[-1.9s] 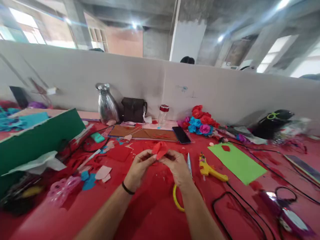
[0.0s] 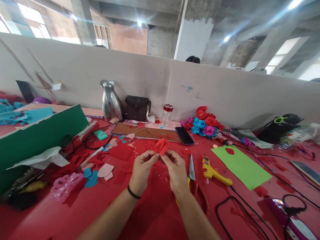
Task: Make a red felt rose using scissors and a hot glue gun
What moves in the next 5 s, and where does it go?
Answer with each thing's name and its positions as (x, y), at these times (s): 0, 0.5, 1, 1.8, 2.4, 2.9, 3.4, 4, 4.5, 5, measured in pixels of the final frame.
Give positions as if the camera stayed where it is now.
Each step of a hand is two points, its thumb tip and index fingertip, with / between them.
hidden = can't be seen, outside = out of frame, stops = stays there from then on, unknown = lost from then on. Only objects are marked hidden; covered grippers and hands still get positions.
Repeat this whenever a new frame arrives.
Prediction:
right hand: (160, 154)/(161, 152) (160, 155)/(161, 154) (172, 151)/(172, 146) (163, 153)/(164, 153) (163, 154)/(163, 152) (162, 154)/(162, 152) (161, 157)/(161, 154) (159, 159)/(157, 151) (162, 156)/(159, 156) (161, 156)/(160, 154)

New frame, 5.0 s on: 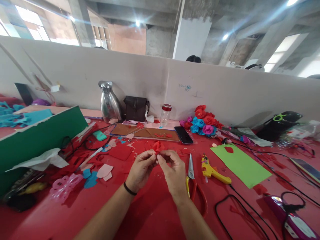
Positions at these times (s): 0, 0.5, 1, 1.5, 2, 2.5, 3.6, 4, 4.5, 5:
right hand: (159, 156)/(158, 154) (160, 157)/(158, 156) (167, 151)/(167, 153) (168, 151)/(166, 152) (173, 149)/(169, 150) (157, 158)/(154, 157) (160, 157)/(159, 158) (156, 157)/(152, 157) stops

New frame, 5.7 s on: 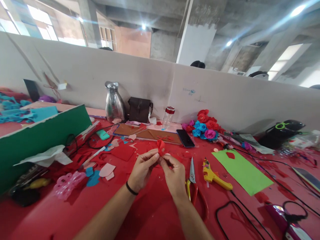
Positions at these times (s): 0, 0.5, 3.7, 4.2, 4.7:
red felt rose bud: (161, 147) (160, 147) (172, 155) (171, 159) (171, 159)
scissors with yellow and red handles: (192, 181) (192, 181) (180, 189) (187, 193) (194, 197)
left hand: (161, 156)/(162, 153) (160, 156)/(160, 155) (169, 164)/(167, 163) (168, 165)/(166, 165) (169, 167)/(167, 166)
right hand: (160, 157)/(157, 157) (158, 159)/(154, 156) (170, 194)/(171, 178) unknown

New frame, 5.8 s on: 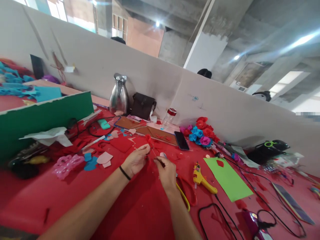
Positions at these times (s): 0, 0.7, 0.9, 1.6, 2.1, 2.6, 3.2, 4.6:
red felt rose bud: (150, 141) (164, 144) (171, 144) (157, 151) (152, 152) (153, 166) (149, 173) (146, 193)
left hand: (153, 148)/(149, 149) (164, 159)/(163, 154) (161, 164)/(162, 162) (146, 152)/(146, 147) (152, 157)/(151, 158) (151, 174)/(150, 171) (138, 175)/(142, 174) (140, 199)/(138, 198)
right hand: (156, 159)/(153, 158) (161, 157)/(158, 158) (166, 156)/(164, 156) (155, 162)/(154, 160) (153, 164)/(150, 162) (151, 179)/(151, 173) (147, 187)/(147, 180) unknown

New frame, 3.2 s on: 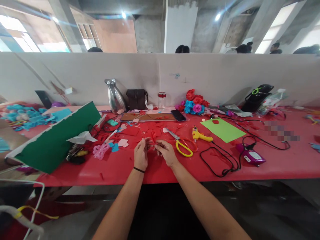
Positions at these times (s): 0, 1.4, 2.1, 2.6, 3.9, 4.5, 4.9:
red felt rose bud: (153, 138) (156, 150) (169, 147) (169, 149) (165, 152) (164, 151) (162, 159)
yellow hot glue gun: (198, 135) hidden (179, 145) (183, 146) (179, 148) (180, 149) (184, 153)
left hand: (145, 140)/(149, 141) (153, 155)/(151, 154) (170, 156)/(166, 153) (169, 159)/(165, 156) (163, 155)/(161, 156) (160, 156)/(160, 158) (158, 159)/(156, 160)

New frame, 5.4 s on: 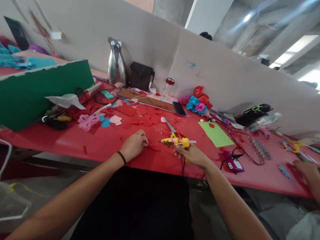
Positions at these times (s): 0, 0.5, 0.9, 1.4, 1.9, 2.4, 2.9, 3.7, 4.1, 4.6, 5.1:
red felt rose bud: (154, 147) (154, 149) (153, 149) (153, 148) (158, 124) (169, 128) (169, 131) (164, 132) (163, 135) (162, 134) (154, 133)
yellow hot glue gun: (177, 141) (167, 142) (166, 141) (184, 132) (192, 135) stops
left hand: (144, 144)/(147, 147) (144, 144)/(148, 148) (144, 144)/(148, 148) (143, 142)/(147, 146) (154, 131)/(153, 132) (162, 137)/(162, 137) (165, 140)/(166, 139) (164, 143)/(162, 146) (163, 147)/(162, 150) (164, 146)/(162, 144) (160, 142)/(155, 141)
right hand: (173, 147)/(174, 153) (164, 149)/(165, 153) (162, 146)/(160, 147) (182, 136)/(185, 134) (167, 134)/(165, 131) (166, 135)/(165, 136) (168, 140)/(166, 140) (164, 144)/(162, 145) (162, 148)/(161, 149) (160, 147)/(158, 147) (155, 147)/(152, 146)

